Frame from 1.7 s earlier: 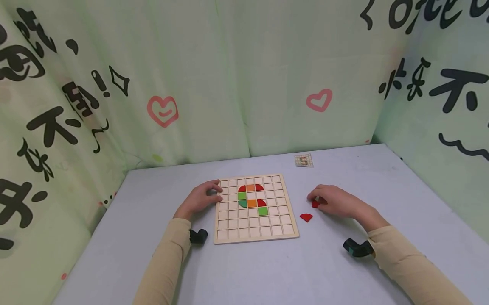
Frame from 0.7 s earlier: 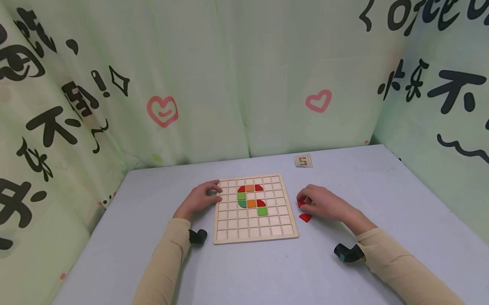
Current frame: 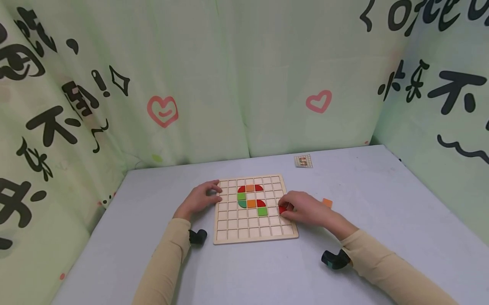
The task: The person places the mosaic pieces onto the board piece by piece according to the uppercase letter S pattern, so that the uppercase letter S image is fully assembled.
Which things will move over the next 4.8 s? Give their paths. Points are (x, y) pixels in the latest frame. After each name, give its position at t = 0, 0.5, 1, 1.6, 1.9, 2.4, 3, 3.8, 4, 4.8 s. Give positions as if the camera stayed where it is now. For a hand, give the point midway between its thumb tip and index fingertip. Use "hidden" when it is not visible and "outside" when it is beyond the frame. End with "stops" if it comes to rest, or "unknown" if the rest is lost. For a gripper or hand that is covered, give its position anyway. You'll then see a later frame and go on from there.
red quarter-circle mosaic piece: (283, 209) (274, 212) (267, 217) (263, 219) stops
right hand: (288, 209) (279, 212) (271, 217) (268, 219) (268, 221) (268, 220) (268, 219) (269, 221) (268, 221) (276, 213)

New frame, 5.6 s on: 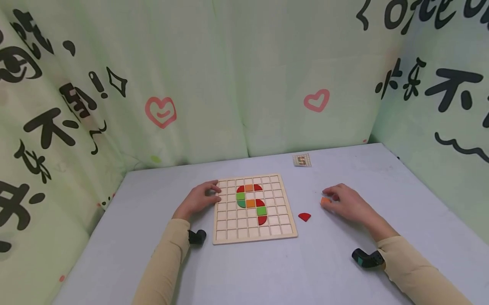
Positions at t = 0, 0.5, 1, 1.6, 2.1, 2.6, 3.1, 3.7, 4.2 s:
orange square mosaic piece: (325, 202) (323, 202) (321, 203) (310, 200) (293, 201) (275, 206) (263, 214) (254, 218) (252, 221)
right hand: (327, 198) (325, 200) (323, 202) (312, 198) (297, 200) (279, 206) (266, 215) (257, 219) (256, 219)

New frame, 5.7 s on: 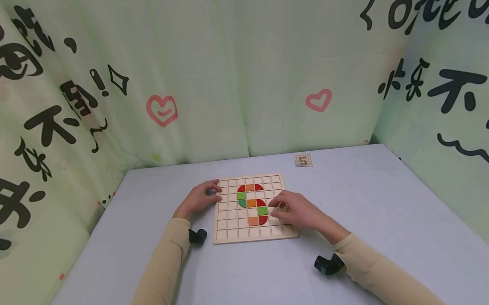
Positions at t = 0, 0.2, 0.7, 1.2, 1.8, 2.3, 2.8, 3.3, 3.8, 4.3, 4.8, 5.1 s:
red quarter-circle mosaic piece: (305, 217) (305, 217) (305, 217) (305, 214) (305, 209) (300, 213) (292, 206) (253, 217) (242, 221) stops
right hand: (277, 209) (295, 204) (313, 212) (309, 215) (307, 211) (305, 214) (296, 207) (259, 217) (248, 221) stops

